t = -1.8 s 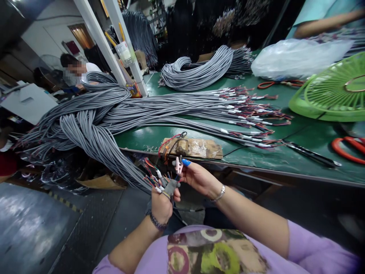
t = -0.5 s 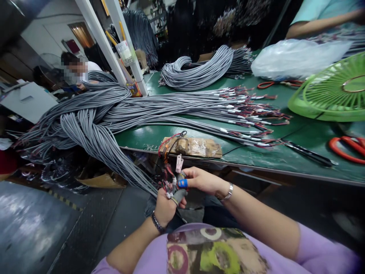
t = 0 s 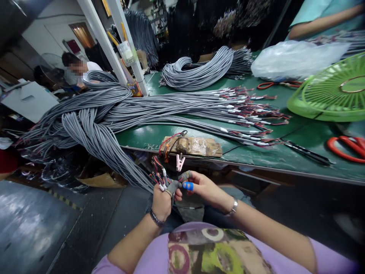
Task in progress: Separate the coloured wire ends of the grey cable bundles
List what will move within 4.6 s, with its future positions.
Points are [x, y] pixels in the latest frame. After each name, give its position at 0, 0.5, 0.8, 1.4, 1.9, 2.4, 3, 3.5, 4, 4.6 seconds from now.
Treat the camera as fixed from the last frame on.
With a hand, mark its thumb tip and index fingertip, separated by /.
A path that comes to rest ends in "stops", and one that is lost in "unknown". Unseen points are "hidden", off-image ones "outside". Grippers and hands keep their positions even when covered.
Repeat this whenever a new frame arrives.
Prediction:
left hand: [177, 180]/[178, 187] [178, 181]/[180, 189] [180, 189]/[183, 196] [180, 185]/[181, 196] [180, 185]/[182, 194] [176, 178]/[178, 184] [180, 174]/[182, 180] [180, 178]/[181, 184] [179, 173]/[180, 180] [177, 178]/[180, 185]
right hand: [183, 183]/[183, 181] [181, 183]/[182, 185] [178, 185]/[178, 185] [178, 183]/[182, 186] [178, 180]/[182, 185] [186, 161]/[183, 171] [182, 155]/[177, 162] [184, 154]/[176, 162] [182, 156]/[176, 162] [182, 156]/[176, 161]

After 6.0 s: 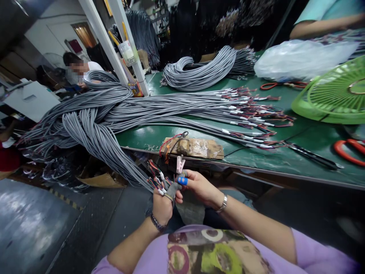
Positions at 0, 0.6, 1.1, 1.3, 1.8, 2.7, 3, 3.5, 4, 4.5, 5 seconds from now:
grey cable bundle with coloured wire ends: [113, 154] [113, 154] [113, 153] [113, 152] [113, 155] [104, 176] [94, 187] [100, 188] [108, 171] [110, 156] [111, 151]
single grey cable: hidden hidden hidden hidden hidden [179, 211] [174, 218] [172, 209] hidden hidden hidden
left hand: [177, 183]/[179, 192] [176, 189]/[175, 184] [179, 181]/[177, 177] [180, 181]/[178, 178] [175, 185]/[178, 183] [186, 227]/[189, 214] [114, 237]/[131, 223] [184, 229]/[181, 206] [183, 201]/[182, 202] [189, 199]/[185, 197] [178, 185]/[181, 196]
right hand: [179, 181]/[181, 183] [182, 166]/[180, 173] [182, 155]/[179, 162] [182, 155]/[178, 162] [191, 164]/[188, 170] [190, 207]/[188, 205] [206, 207]/[199, 197] [189, 236]/[192, 225] [186, 208]/[192, 208] [179, 192]/[185, 192] [182, 188]/[188, 190]

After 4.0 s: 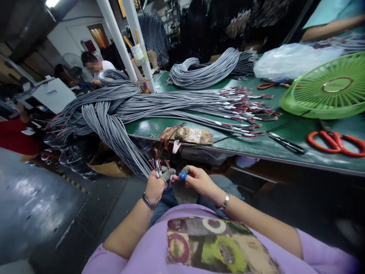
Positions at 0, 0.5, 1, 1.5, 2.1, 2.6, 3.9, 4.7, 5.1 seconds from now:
grey cable bundle with coloured wire ends: [121, 145] [122, 136] [122, 133] stops
left hand: [175, 170]/[176, 173] [182, 172]/[179, 172] [174, 162]/[176, 172] [176, 163]/[175, 173] [178, 165]/[177, 175] [178, 166]/[177, 176] [178, 159]/[178, 166] [179, 158]/[179, 166] [178, 161]/[178, 169]
right hand: [177, 175]/[182, 177] [173, 164]/[178, 166] [176, 162]/[182, 166] [176, 158]/[179, 161] [175, 160]/[178, 163] [179, 156]/[183, 161] [181, 141]/[178, 151] [178, 141]/[175, 146] [181, 141]/[175, 148]

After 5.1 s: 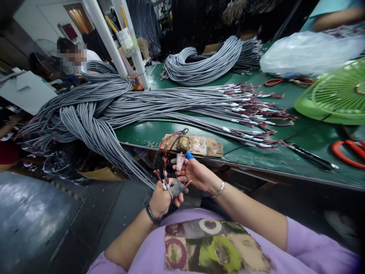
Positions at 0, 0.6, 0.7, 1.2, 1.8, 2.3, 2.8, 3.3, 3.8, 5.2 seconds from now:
left hand: [184, 183]/[183, 190] [179, 176]/[181, 184] [180, 176]/[182, 184] [182, 176]/[181, 186] [179, 176]/[180, 184] [181, 175]/[182, 183] [186, 186]/[184, 195] [181, 182]/[183, 194] [179, 177]/[181, 184] [180, 177]/[182, 182]
right hand: [183, 154]/[177, 163] [181, 157]/[180, 165] [183, 155]/[180, 165] [184, 151]/[177, 160] [182, 155]/[177, 161] [183, 153]/[177, 160] [181, 181]/[184, 184] [180, 181]/[183, 183] [183, 158]/[179, 167] [185, 156]/[179, 164]

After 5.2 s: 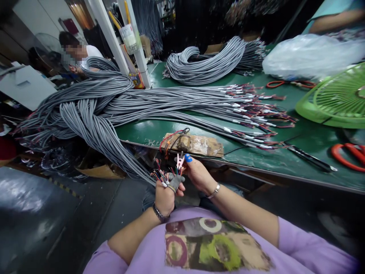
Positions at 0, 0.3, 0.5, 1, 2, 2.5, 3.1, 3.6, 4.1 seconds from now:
left hand: [180, 175]/[182, 181] [181, 175]/[182, 183] [182, 176]/[183, 184] [183, 182]/[182, 192] [180, 182]/[182, 192] [178, 180]/[181, 191] [180, 183]/[182, 187] [180, 173]/[179, 181] [183, 174]/[183, 182]
right hand: [186, 155]/[179, 163] [184, 152]/[175, 160] [184, 152]/[177, 159] [180, 179]/[181, 180] [178, 177]/[181, 181] [177, 176]/[181, 181] [187, 166]/[191, 170] [182, 153]/[176, 159] [182, 152]/[177, 159]

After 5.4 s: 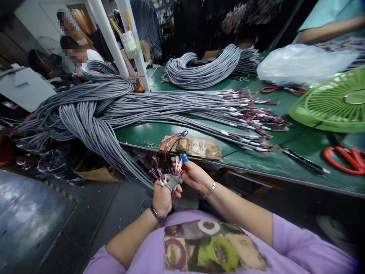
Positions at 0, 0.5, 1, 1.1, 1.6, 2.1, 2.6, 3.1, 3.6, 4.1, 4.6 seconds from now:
left hand: [178, 176]/[178, 184] [179, 181]/[179, 190] [180, 183]/[180, 193] [178, 183]/[179, 192] [177, 181]/[178, 187] [180, 176]/[180, 182] [182, 176]/[182, 183] [179, 181]/[180, 187] stops
right hand: [181, 153]/[175, 161] [181, 175]/[180, 179] [181, 182]/[180, 180] [181, 182]/[181, 179] [185, 161]/[181, 169] [184, 154]/[175, 163] [183, 153]/[176, 161] [182, 156]/[176, 163] [179, 159]/[178, 167] [180, 153]/[178, 161] [185, 153]/[176, 161]

